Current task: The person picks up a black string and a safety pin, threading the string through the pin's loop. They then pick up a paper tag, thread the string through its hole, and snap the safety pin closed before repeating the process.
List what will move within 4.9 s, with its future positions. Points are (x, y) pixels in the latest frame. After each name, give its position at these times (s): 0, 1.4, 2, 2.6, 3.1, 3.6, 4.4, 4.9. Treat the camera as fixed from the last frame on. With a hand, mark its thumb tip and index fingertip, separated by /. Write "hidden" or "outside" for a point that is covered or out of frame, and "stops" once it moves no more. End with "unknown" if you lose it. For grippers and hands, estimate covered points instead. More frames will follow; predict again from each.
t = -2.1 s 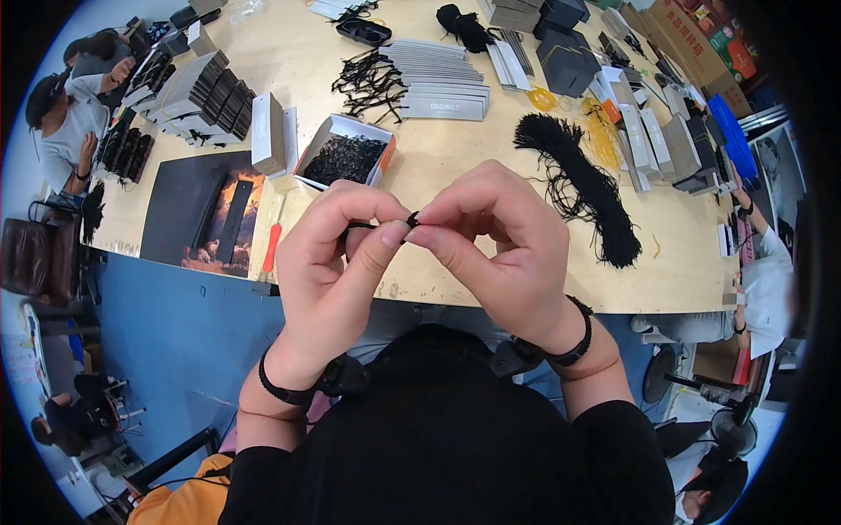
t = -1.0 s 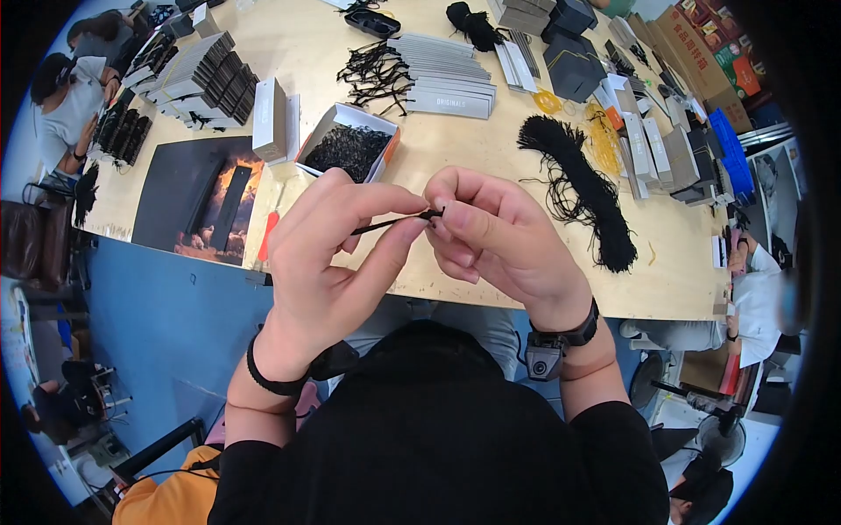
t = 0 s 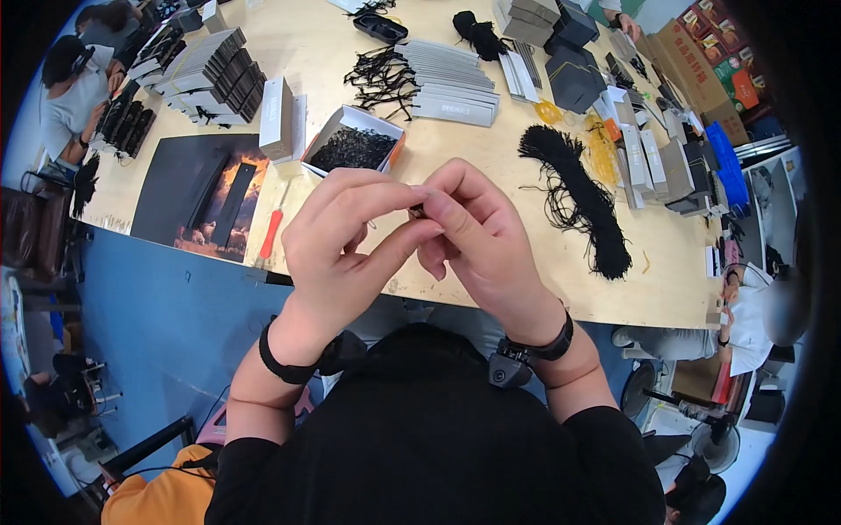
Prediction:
black string: (417, 211) (383, 221) (363, 223) (331, 244) (254, 295) (201, 323) (246, 313) (251, 298)
gray paper tag: hidden hidden hidden hidden hidden (260, 100) (265, 292) (267, 287)
left hand: (418, 223)/(416, 194) (404, 216)/(403, 200) (370, 240)/(372, 214) (362, 243)/(363, 234) (215, 341)/(227, 332) (194, 334)/(192, 332) (242, 316)/(245, 313) (255, 292)/(257, 291)
right hand: (440, 188)/(425, 201) (446, 198)/(439, 198) (431, 185)/(424, 213) (382, 225)/(391, 228) (284, 254)/(304, 270) (247, 119)/(287, 95) (275, 303)/(278, 291) (280, 297)/(278, 285)

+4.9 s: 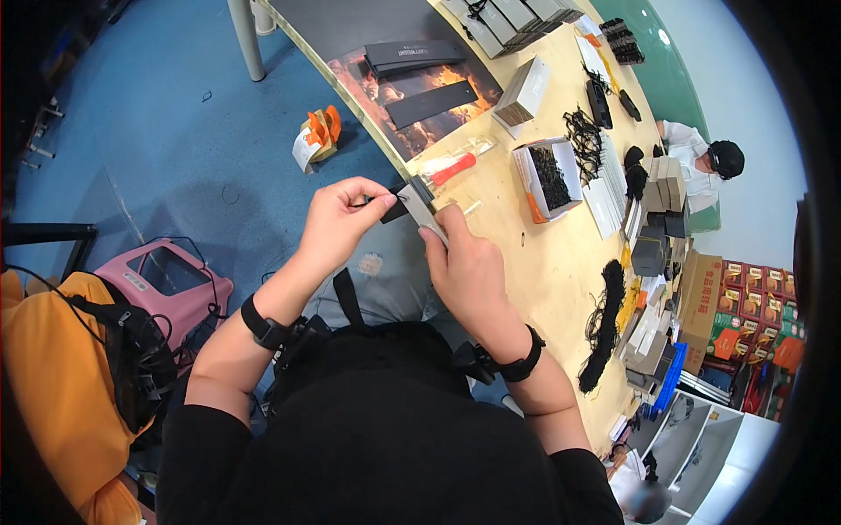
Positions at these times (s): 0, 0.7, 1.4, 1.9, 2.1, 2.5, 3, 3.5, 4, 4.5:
black string: (374, 201) (397, 203) (478, 238) (597, 303) (617, 318) (628, 349) (648, 317) (653, 294) (671, 295) (671, 308)
gray paper tag: (422, 214) (409, 213) (491, 278) (581, 317) (610, 323) (618, 375) (643, 346) (657, 303) (607, 321) (623, 331)
left hand: (390, 201)/(388, 201) (390, 205)/(397, 203) (475, 266)/(460, 260) (579, 311)/(588, 300) (602, 328)/(616, 313) (631, 359)/(631, 353) (648, 317)/(644, 314) (660, 284)/(657, 275) (665, 290)/(678, 283) (685, 318)/(678, 306)
right hand: (428, 234)/(441, 224) (411, 242)/(427, 235) (522, 270)/(507, 244) (628, 307)/(620, 305) (646, 328)/(639, 324) (654, 365)/(647, 363) (667, 336)/(660, 336) (663, 301)/(668, 283) (656, 293)/(672, 270) (690, 287)/(697, 283)

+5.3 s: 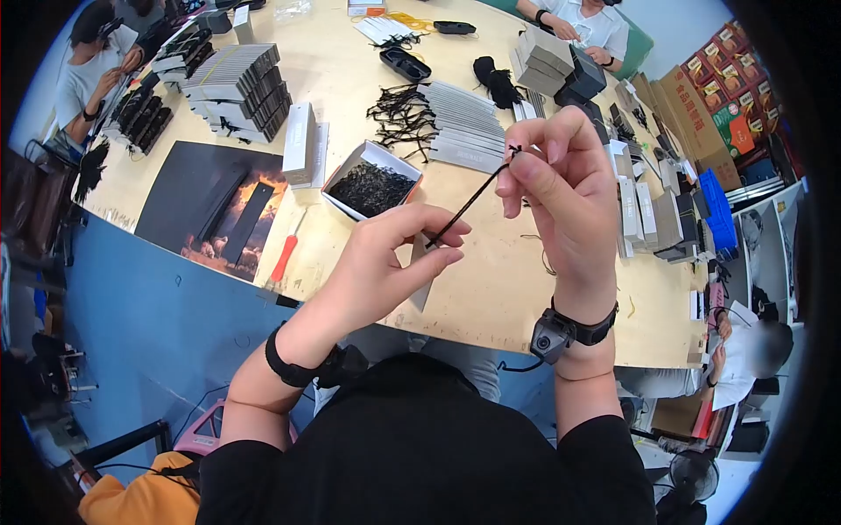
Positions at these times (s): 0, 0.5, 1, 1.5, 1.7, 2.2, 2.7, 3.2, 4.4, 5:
black string: (470, 201) (412, 211) (405, 240) (422, 145) (418, 145) hidden hidden hidden hidden hidden
gray paper tag: (422, 272) (441, 260) (457, 258) (464, 163) (462, 158) (477, 162) stops
black string: hidden hidden hidden hidden hidden hidden (559, 265) (619, 234) hidden (511, 299)
small black safety pin: hidden hidden hidden hidden hidden hidden (384, 219) (362, 232) (373, 239) (367, 263)
left hand: (453, 257)/(458, 229) (397, 193)/(412, 196) (386, 216)/(395, 213) (378, 191)/(370, 175) (372, 206)/(366, 202) (371, 188)/(365, 184) (372, 219)/(389, 214) (357, 236)/(365, 227) (370, 246)/(377, 234) (365, 270)/(367, 255)
right hand: (524, 157)/(552, 155) (436, 265)/(421, 246) (474, 266)/(483, 241) (474, 166)/(480, 162) (471, 160)/(479, 155) (577, 249)/(584, 247) (563, 268)/(570, 263) (629, 225)/(631, 230) (695, 156)/(682, 157) (540, 275)/(548, 266)

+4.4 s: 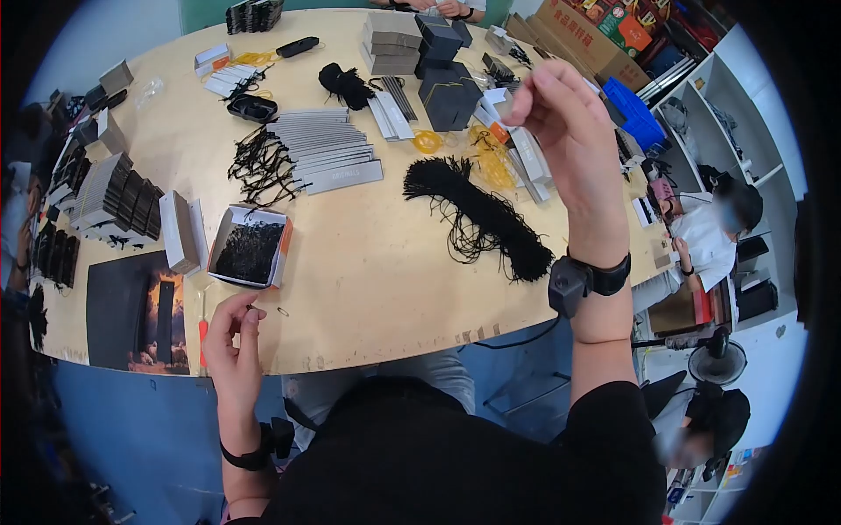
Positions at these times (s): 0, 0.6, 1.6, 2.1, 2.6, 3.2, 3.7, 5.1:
black string: hidden (421, 300) (429, 283) (383, 298) (345, 314) (332, 297) (316, 299) (302, 300)
small black safety pin: (282, 311) (282, 311) (282, 311) (282, 311) (284, 312) (286, 312) (296, 305) (309, 301)
small black safety pin: (251, 306) (261, 326) (272, 326) hidden hidden hidden hidden hidden
left hand: (251, 313)/(253, 299) (261, 333)/(258, 319) (274, 332)/(266, 317) (234, 265)/(236, 254) (327, 314)/(326, 297) (277, 324)/(278, 313) (292, 315)/(287, 312) (293, 314)/(286, 309)
right hand: (546, 70)/(529, 79) (441, 264)/(446, 252) (368, 303)/(372, 298) (371, 277)/(367, 268) (348, 305)/(345, 291) (338, 304)/(342, 303) (324, 303)/(326, 304) (308, 302)/(309, 299)

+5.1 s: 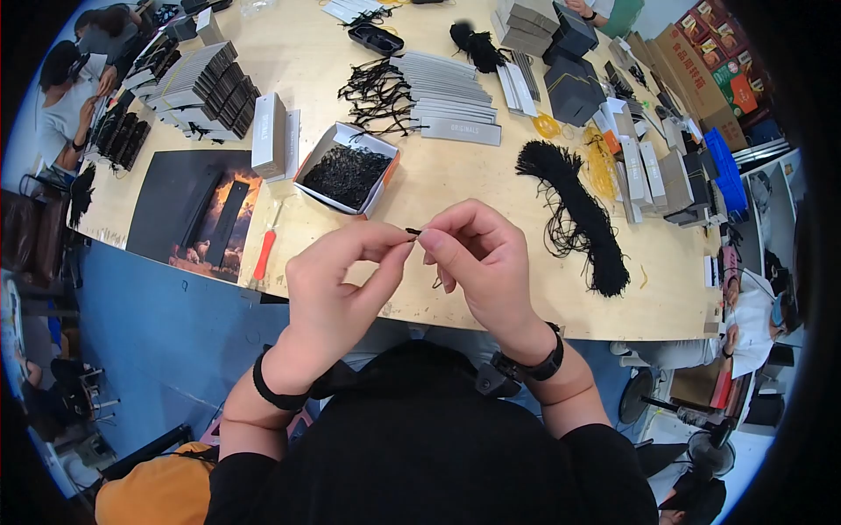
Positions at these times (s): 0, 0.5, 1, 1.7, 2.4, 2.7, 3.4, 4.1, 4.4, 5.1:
black string: (418, 235) (425, 250) (451, 223) (456, 224) (463, 252) (461, 255) (456, 242) (460, 230) (456, 233) (451, 241)
left hand: (401, 247)/(396, 239) (411, 240)/(411, 235) (444, 217)/(442, 214) (442, 236)/(450, 228) (449, 240)/(449, 241) (453, 246)/(452, 248) (444, 242)/(442, 235) (449, 227)/(449, 226) (448, 232)/(446, 228) (442, 243)/(439, 239)
right hand: (427, 239)/(425, 236) (440, 252)/(444, 242) (459, 219)/(439, 225) (463, 241)/(471, 239) (485, 252)/(491, 243) (475, 254)/(482, 243) (469, 244)/(476, 239) (465, 248)/(479, 234) (461, 248)/(475, 234) (455, 252)/(470, 239)

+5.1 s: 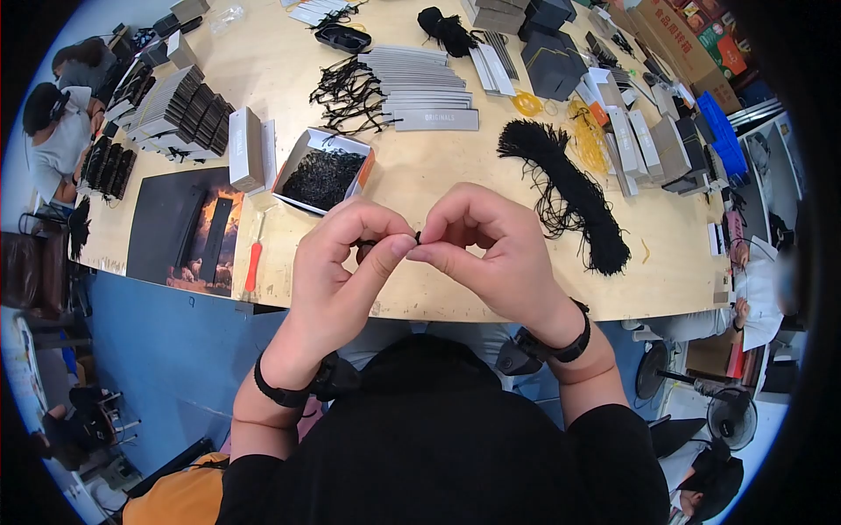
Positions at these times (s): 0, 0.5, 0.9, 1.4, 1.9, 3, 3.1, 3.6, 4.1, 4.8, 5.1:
black string: (414, 239) (397, 246) (402, 245) (423, 253) (269, 307) (221, 354) (227, 356) (233, 356) (241, 334) (248, 323) (243, 323)
gray paper tag: hidden hidden hidden hidden hidden (216, 278) (253, 323) (258, 320) (257, 316) (256, 316) (267, 314)
left hand: (405, 242)/(402, 238) (409, 256)/(407, 242) (406, 259)/(409, 246) (393, 259)/(398, 252) (240, 377)/(250, 378) (219, 363)/(218, 354) (224, 361)/(226, 357) (233, 359)/(236, 357) (241, 335)/(245, 332) (251, 324)/(252, 321) (249, 324)/(246, 316)
right hand: (418, 251)/(434, 234) (432, 249)/(434, 243) (448, 234)/(433, 242) (441, 240)/(438, 271) (306, 215)/(335, 244) (228, 293)/(235, 288) (262, 336)/(271, 331) (269, 330)/(276, 323) (270, 328)/(278, 321) (270, 330)/(277, 321) (283, 332)/(285, 320)

